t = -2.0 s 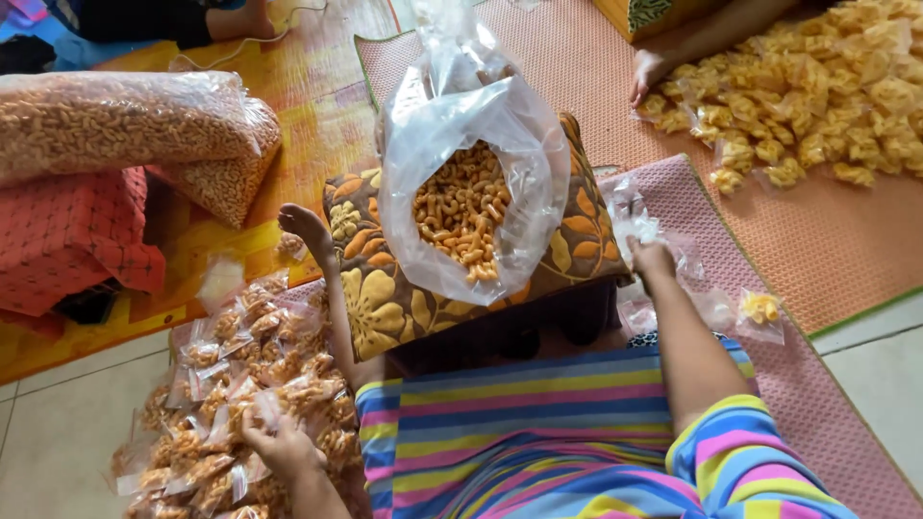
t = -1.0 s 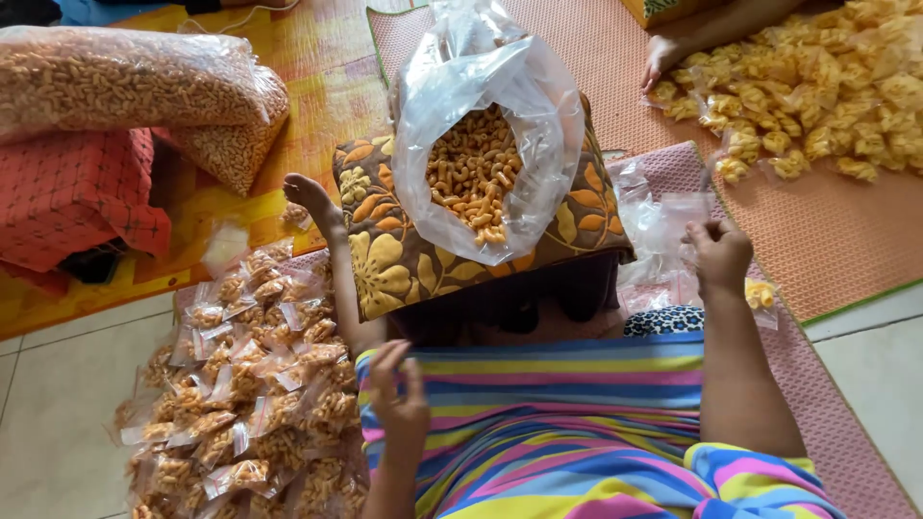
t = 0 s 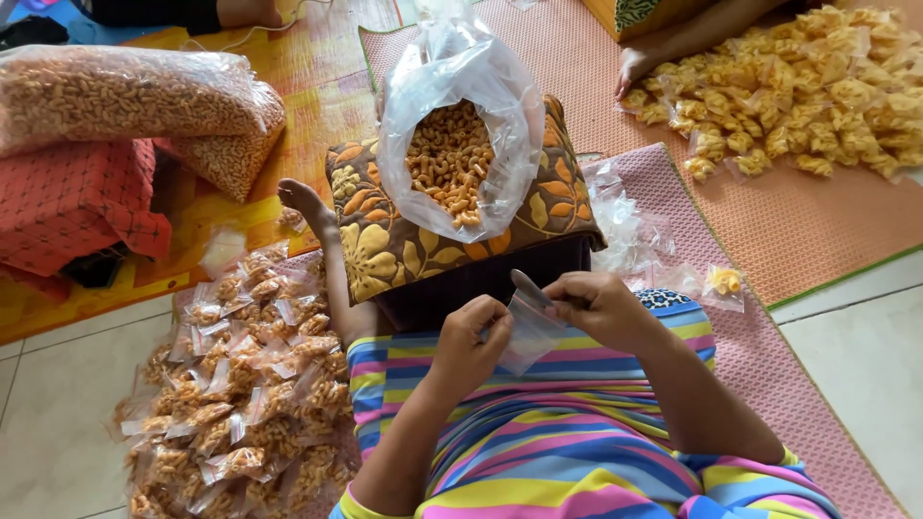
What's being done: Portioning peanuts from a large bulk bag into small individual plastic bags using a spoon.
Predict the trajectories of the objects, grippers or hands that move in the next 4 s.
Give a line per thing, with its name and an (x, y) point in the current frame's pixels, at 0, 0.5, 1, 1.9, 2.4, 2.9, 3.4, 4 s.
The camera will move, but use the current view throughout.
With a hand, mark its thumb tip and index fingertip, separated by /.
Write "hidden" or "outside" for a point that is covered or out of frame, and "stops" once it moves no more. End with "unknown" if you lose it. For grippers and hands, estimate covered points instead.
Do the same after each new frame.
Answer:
metal spoon: (542, 296) (517, 295) (499, 315) (555, 256) (559, 244) (506, 193) (463, 156) (472, 163)
small clear plastic bag: (526, 334) (519, 315) (526, 293) (514, 300) (495, 318) (457, 335) (432, 350) (437, 344)
left hand: (507, 316)/(510, 331) (501, 315)/(495, 301) (512, 316)/(516, 315) (505, 327)/(503, 327) (491, 353)/(490, 356) (458, 366)/(446, 367) (440, 365)/(417, 346) (439, 348)/(420, 310)
right hand: (549, 312)/(545, 308) (535, 317)/(535, 324) (515, 318)/(522, 328) (544, 275)/(541, 275) (535, 294)/(525, 275) (549, 206)/(542, 197) (485, 162)/(489, 158) (486, 174)/(489, 174)

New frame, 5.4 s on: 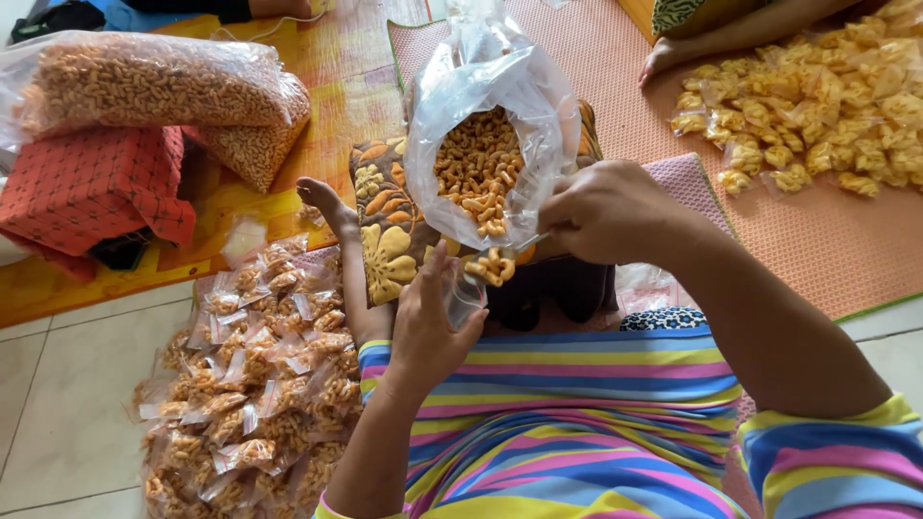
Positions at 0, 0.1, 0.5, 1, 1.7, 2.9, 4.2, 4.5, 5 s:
metal spoon: (519, 249) (513, 262) (485, 298) (504, 159) (487, 174) (496, 186) (505, 242) (494, 259) (519, 341)
small clear plastic bag: (464, 296) (471, 306) (473, 304) (460, 295) (449, 276) (453, 293) (471, 282) (463, 290) (391, 334)
left hand: (484, 313)/(441, 241) (492, 314)/(451, 246) (502, 306)/(454, 249) (499, 301)/(440, 254) (493, 279)/(427, 232) (492, 297)/(423, 245) (505, 282)/(439, 227) (500, 291)/(427, 242) (430, 330)/(353, 300)
right hand: (552, 227)/(545, 230) (541, 242)/(539, 244) (516, 269)/(523, 282) (530, 159)/(530, 160) (514, 180)/(511, 180) (528, 177)/(532, 184) (534, 236)/(545, 235) (538, 266)/(538, 269) (538, 347)/(540, 336)

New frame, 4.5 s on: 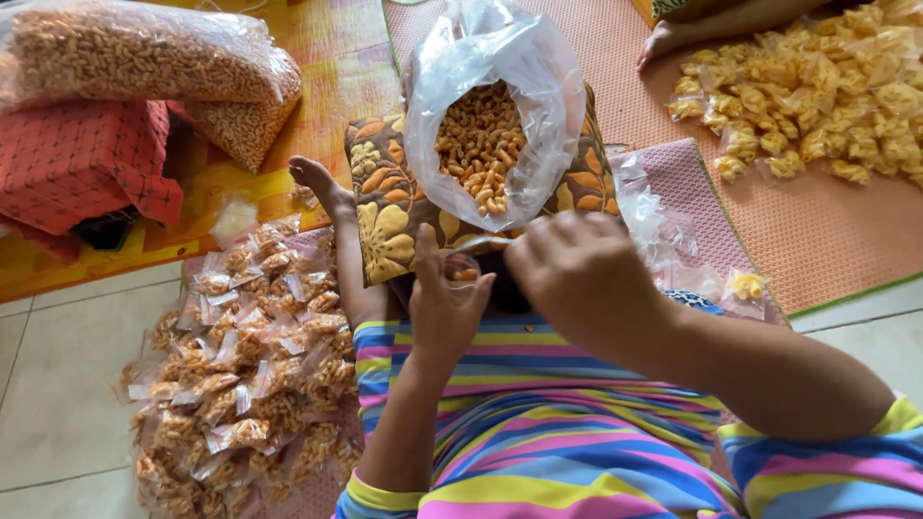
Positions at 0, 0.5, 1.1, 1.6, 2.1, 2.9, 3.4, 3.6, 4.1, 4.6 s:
metal spoon: (493, 241) (513, 329) (512, 308) (476, 264) (499, 181) (514, 212) (485, 249) (486, 259) (494, 265) (504, 272)
small clear plastic bag: (460, 274) (387, 318) (417, 321) (458, 304) (442, 294) (452, 257) (481, 279) (478, 288) (479, 297) (482, 298)
left hand: (497, 275)/(425, 224) (426, 315)/(348, 283) (453, 317)/(382, 284) (500, 312)/(420, 265) (481, 296)/(408, 249) (491, 261)/(417, 210) (477, 294)/(439, 228) (489, 301)/(489, 267) (503, 317)/(501, 276) (508, 329)/(503, 274)
right hand: (537, 249)/(537, 251) (532, 335)/(535, 324) (528, 325)/(526, 322) (502, 275)/(501, 252) (523, 191)/(524, 188) (545, 202)/(550, 201) (511, 239)/(525, 250) (508, 240)/(532, 257) (547, 258)/(540, 254) (540, 268)/(545, 265)

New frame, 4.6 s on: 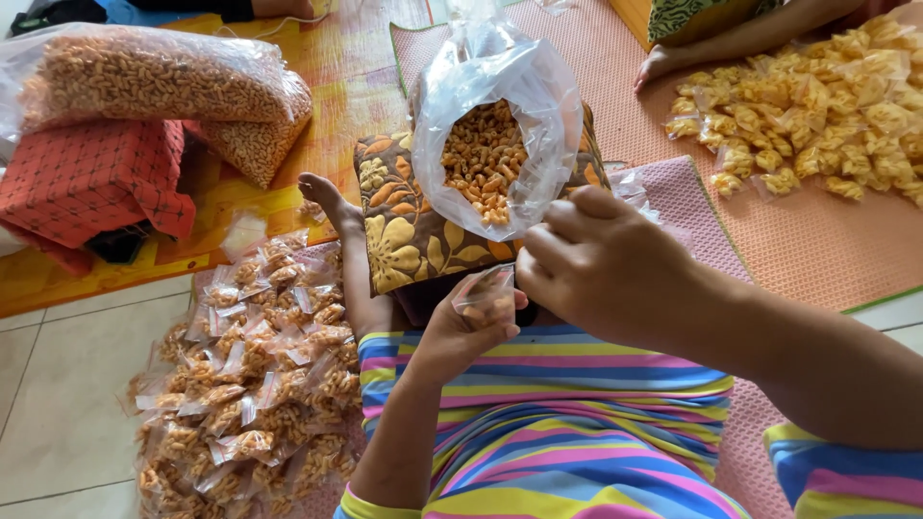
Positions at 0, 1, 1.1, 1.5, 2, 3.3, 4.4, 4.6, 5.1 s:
metal spoon: (509, 271) (480, 173) (483, 175) (481, 183) (490, 179) (496, 155) (483, 161) (486, 160) (486, 174)
small clear plastic bag: (486, 300) (454, 295) (451, 295) (441, 281) (447, 268) (420, 271) (420, 274) (425, 274) (436, 272)
left hand: (512, 331)/(507, 277) (470, 322)/(453, 255) (466, 315)/(449, 254) (467, 294)/(439, 251) (477, 279)/(435, 234) (451, 283)/(410, 244) (443, 287)/(415, 249) (448, 292)/(419, 253) (458, 289)/(427, 251)
right hand: (544, 267)/(548, 265) (511, 177)/(509, 176) (513, 182)/(509, 179) (510, 188)/(507, 189) (516, 185)/(515, 188) (521, 158)/(521, 162) (506, 174)/(507, 173) (512, 171)/(513, 166) (511, 181)/(509, 177)

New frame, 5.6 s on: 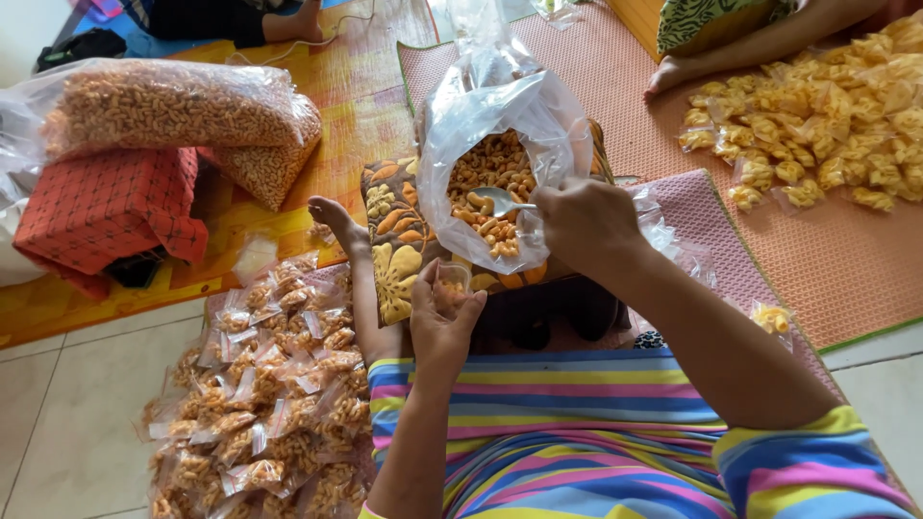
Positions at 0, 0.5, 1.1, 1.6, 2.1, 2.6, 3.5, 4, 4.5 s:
metal spoon: (516, 205) (499, 271) (519, 274) (510, 295) (511, 301) (507, 315) (532, 322) (542, 323) (550, 338)
small clear plastic bag: (450, 290) (469, 300) (481, 324) (508, 342) (507, 347) (510, 352) (514, 361) (516, 367) (519, 368)
left hand: (489, 295)/(440, 259) (501, 306)/(462, 271) (470, 327)/(483, 295) (507, 340)/(504, 317) (503, 351)/(498, 324) (530, 375)/(512, 339) (492, 355)/(493, 353) (495, 358)/(494, 370) (503, 370)/(495, 352)
right hand: (548, 213)/(548, 211) (539, 274)/(536, 275) (562, 298)/(557, 280) (523, 320)/(528, 332) (529, 326)/(530, 333) (525, 333)/(533, 340) (541, 347)/(545, 350) (540, 352)/(547, 354) (535, 348)/(550, 362)

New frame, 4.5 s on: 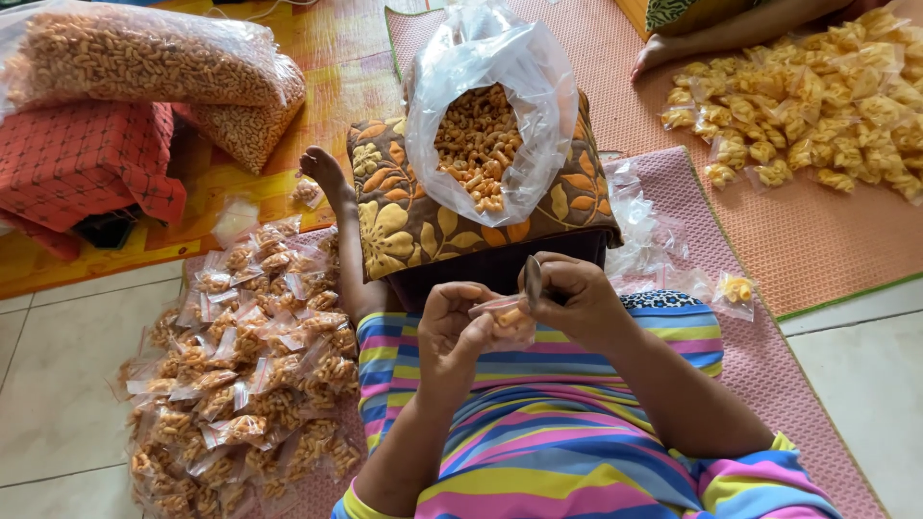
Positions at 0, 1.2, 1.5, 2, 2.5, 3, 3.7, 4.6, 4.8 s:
metal spoon: (537, 288) (516, 311) (729, 157) (670, 197) (637, 221) (738, 188) (577, 280) (505, 309) (501, 318)
small clear plastic bag: (506, 319) (476, 332) (322, 327) (303, 319) (303, 319) hidden hidden hidden hidden
small clear plastic bag: hidden hidden hidden hidden (623, 261) (666, 218) (548, 322) (513, 295) (522, 298)
left hand: (491, 316)/(484, 302) (455, 332)/(455, 333) (296, 330)/(291, 326) (369, 315)/(354, 306) (389, 309)/(380, 290) (507, 315)/(510, 293) (543, 305)/(548, 314) (528, 325)/(520, 313) (523, 327)/(517, 311)
right hand: (522, 298)/(537, 311) (522, 317)/(534, 300) (693, 177)/(674, 178) (601, 247)/(615, 255) (634, 248)/(635, 249) (691, 218)/(689, 211) (569, 304)/(564, 296) (534, 329)/(530, 324) (528, 332)/(532, 329)

